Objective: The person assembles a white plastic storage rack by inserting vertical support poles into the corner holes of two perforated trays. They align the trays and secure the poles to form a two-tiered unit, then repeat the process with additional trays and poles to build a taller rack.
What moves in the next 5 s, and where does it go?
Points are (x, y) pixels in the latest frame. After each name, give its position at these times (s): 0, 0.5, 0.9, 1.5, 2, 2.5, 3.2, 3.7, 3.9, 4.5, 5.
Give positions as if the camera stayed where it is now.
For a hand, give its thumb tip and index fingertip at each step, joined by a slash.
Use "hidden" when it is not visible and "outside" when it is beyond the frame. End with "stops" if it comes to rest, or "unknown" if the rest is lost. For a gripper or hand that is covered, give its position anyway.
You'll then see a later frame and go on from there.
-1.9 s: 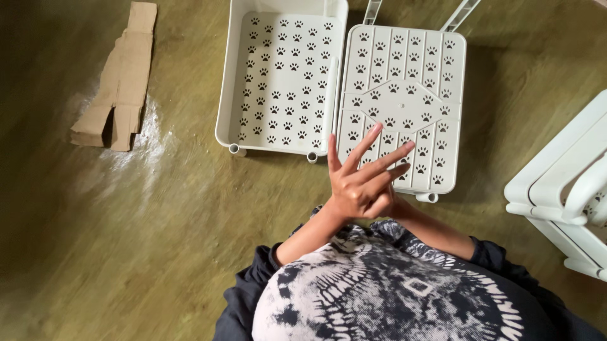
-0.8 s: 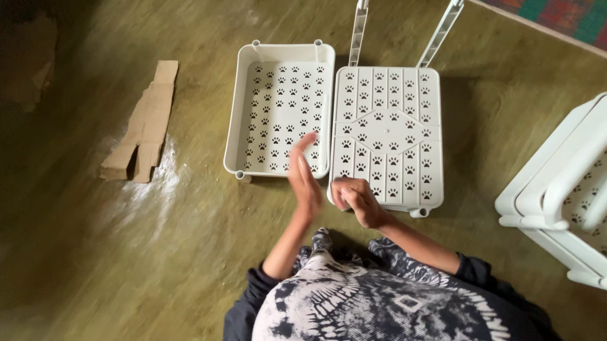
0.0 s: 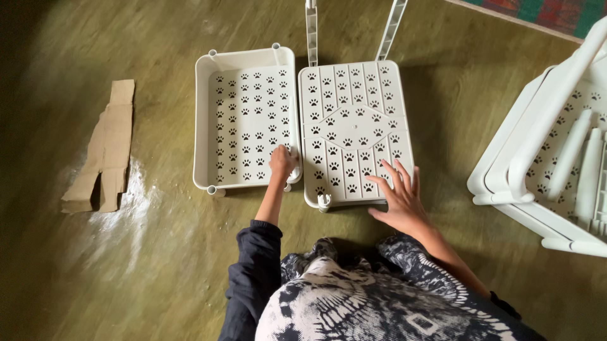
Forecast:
white plastic support pole: (294, 128) (294, 122) (270, 109) (356, 91) (431, 125) (462, 179) (418, 183) (409, 184) (419, 184) hidden hidden
left hand: (300, 152)/(288, 152) (296, 158)/(283, 145) (278, 138)/(273, 132) (370, 149)/(371, 129) (385, 166)/(392, 148) (401, 185)/(404, 165) (388, 198)/(390, 184) (405, 198)/(402, 188) (413, 199)/(413, 195) (417, 198)/(417, 201) (414, 200)/(410, 205)
right hand: (371, 210)/(369, 175) (372, 198)/(374, 171) (379, 198)/(371, 168) (372, 159)/(379, 138) (455, 157)/(463, 152) (476, 167)/(480, 180) (419, 170)/(429, 178) (401, 175)/(416, 181) (403, 172)/(414, 176) (419, 181)/(431, 200) (426, 181)/(433, 200)

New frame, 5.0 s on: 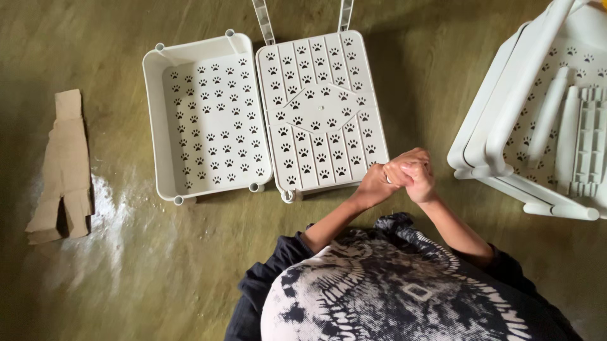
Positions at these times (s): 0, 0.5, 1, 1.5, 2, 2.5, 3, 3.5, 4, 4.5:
white paw-print tray with wheels: (208, 118) (208, 118) (208, 118) (223, 124) (223, 125) (224, 124) (218, 132) stops
white paw-print tray with support legs: (322, 112) (322, 112) (322, 112) (322, 112) (322, 112) (322, 112) (322, 112) (316, 108) (320, 99) (351, 74)
white plastic support pole: hidden (386, 172) (396, 168) (387, 156) (388, 156) (393, 147) (393, 147) (396, 140) (397, 114) (363, 70)
left hand: (401, 181)/(398, 187) (394, 185)/(383, 159) (305, 195)/(285, 187) (250, 175)/(243, 194) (241, 183)/(242, 187) (247, 180)/(242, 192) (267, 175)/(243, 181) (308, 156)/(302, 153) (302, 142)/(300, 142) (292, 135)/(287, 134)
right hand: (405, 164)/(415, 182) (407, 162)/(415, 179) (418, 142)/(421, 164) (410, 124)/(414, 146) (407, 126)/(413, 147) (371, 163)/(390, 141) (364, 165)/(388, 134) (369, 161)/(382, 134) (415, 125)/(386, 123) (446, 84)/(427, 70)

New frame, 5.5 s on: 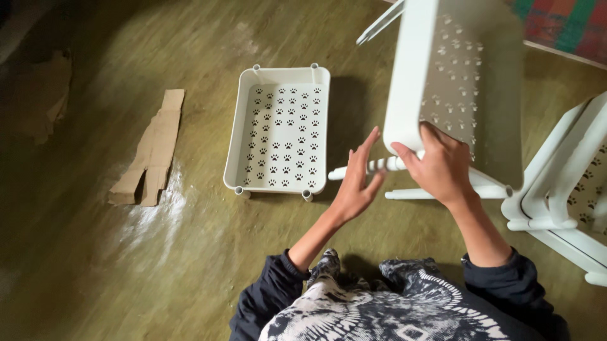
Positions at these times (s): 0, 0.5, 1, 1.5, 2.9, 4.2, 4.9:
white paw-print tray with support legs: (453, 85) (423, 84) (421, 79) (426, 83) (284, 58) (245, 85) (247, 90)
white plastic support pole: (365, 168) (328, 177) (333, 173) (346, 174) (225, 140) (193, 159) (197, 161)
left hand: (383, 173)/(374, 131) (367, 170)/(363, 149) (366, 168)/(361, 156) (356, 172)/(349, 164) (238, 137)/(238, 144) (206, 147)/(213, 162) (210, 149)/(216, 163)
right hand: (398, 142)/(413, 124) (349, 142)/(367, 135) (439, 195)/(488, 188) (408, 187)/(410, 194) (319, 139)/(332, 154) (277, 163)/(285, 177) (273, 174)/(286, 185)

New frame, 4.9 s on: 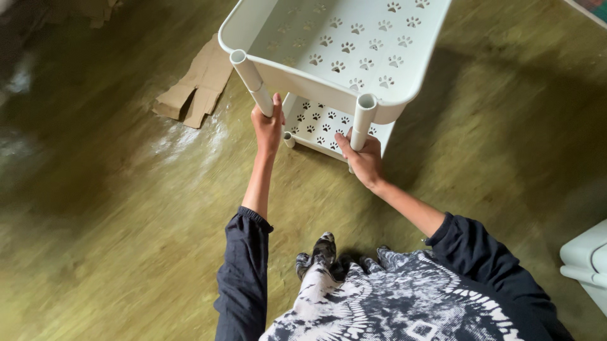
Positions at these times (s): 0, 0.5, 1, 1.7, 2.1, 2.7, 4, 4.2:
white paw-print tray with wheels: (337, 112) (337, 112) (337, 112) (337, 112) (337, 112) (337, 112) (337, 112) (378, 109)
white paw-print tray with support legs: (341, 38) (338, 37) (340, 44) (351, 51) (353, 52) (352, 46) (372, 45) (366, 45)
white plastic support pole: (266, 104) (264, 104) (265, 107) (272, 110) (269, 114) (270, 121) (278, 114) (274, 111)
left hand: (278, 95)/(279, 112) (277, 94)/(278, 110) (278, 99)/(281, 113) (283, 106)/(284, 117) (281, 112)/(281, 116) (281, 117)/(278, 118) (355, 156)/(342, 145) (350, 154)/(336, 137)
right hand: (339, 138)/(349, 155) (337, 135)/(349, 151) (337, 142)/(350, 153) (341, 147)/(353, 157) (338, 152)/(351, 163) (338, 158)/(349, 167) (393, 139)/(389, 126) (409, 131)/(403, 125)

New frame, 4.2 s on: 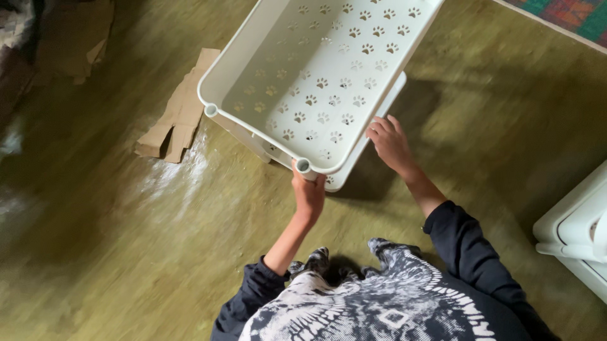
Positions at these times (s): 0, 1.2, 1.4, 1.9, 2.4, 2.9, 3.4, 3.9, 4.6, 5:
white paw-print tray with wheels: (337, 128) (365, 111) (369, 112) (369, 112) (371, 101) stops
white paw-print tray with support legs: (320, 73) (383, 30) (386, 33) (384, 37) (387, 39) (392, 44) (382, 44) (383, 50) (390, 49) (383, 52)
left hand: (322, 170)/(307, 157) (336, 153)/(319, 136) (347, 150)/(321, 135) (344, 140)/(324, 127) (337, 141)/(337, 133) (374, 169)/(363, 155) (362, 166)/(358, 160) (363, 168)/(358, 158) (379, 139)/(369, 156) (374, 142)/(370, 154)
right hand: (375, 139)/(368, 134) (375, 146)/(386, 143) (458, 147)/(472, 135) (442, 159)/(453, 139) (392, 178)/(388, 167) (447, 149)/(463, 119) (433, 135)/(433, 127) (434, 138)/(437, 132) (445, 102)/(446, 99) (443, 102)/(446, 105)

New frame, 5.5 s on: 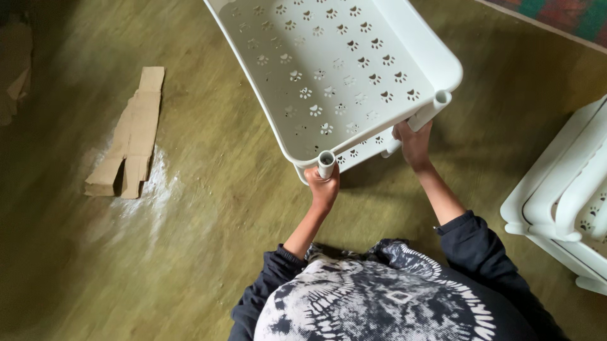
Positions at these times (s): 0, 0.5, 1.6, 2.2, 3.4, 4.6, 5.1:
white paw-print tray with wheels: (334, 118) (334, 118) (352, 122) (351, 122) (387, 115) (362, 114) (362, 114)
white paw-print tray with support legs: (330, 66) (321, 60) (358, 40) (363, 40) (388, 45) (358, 30) (358, 30)
left hand: (336, 160)/(332, 174) (334, 159)/(331, 171) (312, 135)/(312, 141) (309, 131)/(308, 139) (320, 143)/(278, 118) (498, 155)/(497, 120) (519, 160)/(507, 141)
right hand: (397, 115)/(400, 117) (395, 115)/(398, 114) (385, 136)/(388, 146) (379, 145)/(385, 157) (325, 150)/(324, 147) outside outside

